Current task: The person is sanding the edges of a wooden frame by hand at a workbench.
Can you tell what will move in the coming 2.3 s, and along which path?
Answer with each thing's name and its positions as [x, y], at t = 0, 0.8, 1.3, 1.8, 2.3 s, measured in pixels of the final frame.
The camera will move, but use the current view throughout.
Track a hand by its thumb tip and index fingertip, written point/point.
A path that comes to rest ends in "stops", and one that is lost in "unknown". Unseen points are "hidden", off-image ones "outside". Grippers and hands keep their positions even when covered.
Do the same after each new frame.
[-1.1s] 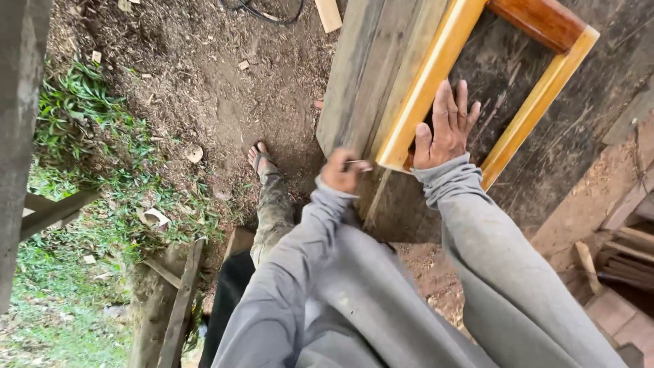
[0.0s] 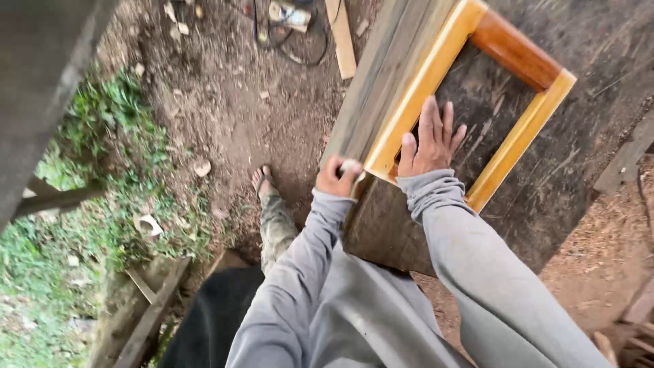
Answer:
varnished wooden frame: [471, 108] [484, 111] [495, 110] [520, 134] [561, 167]
small piece of sandpaper: [357, 178] [329, 188] [356, 209] [385, 233] [345, 218]
left hand: [360, 161]/[353, 163] [336, 180]/[328, 181] [306, 223]/[298, 224] [394, 228]/[384, 225] [357, 212]/[349, 211]
right hand: [411, 129]/[433, 95] [407, 135]/[431, 99] [424, 202]/[463, 173] [472, 219]/[510, 193] [492, 242]/[526, 219]

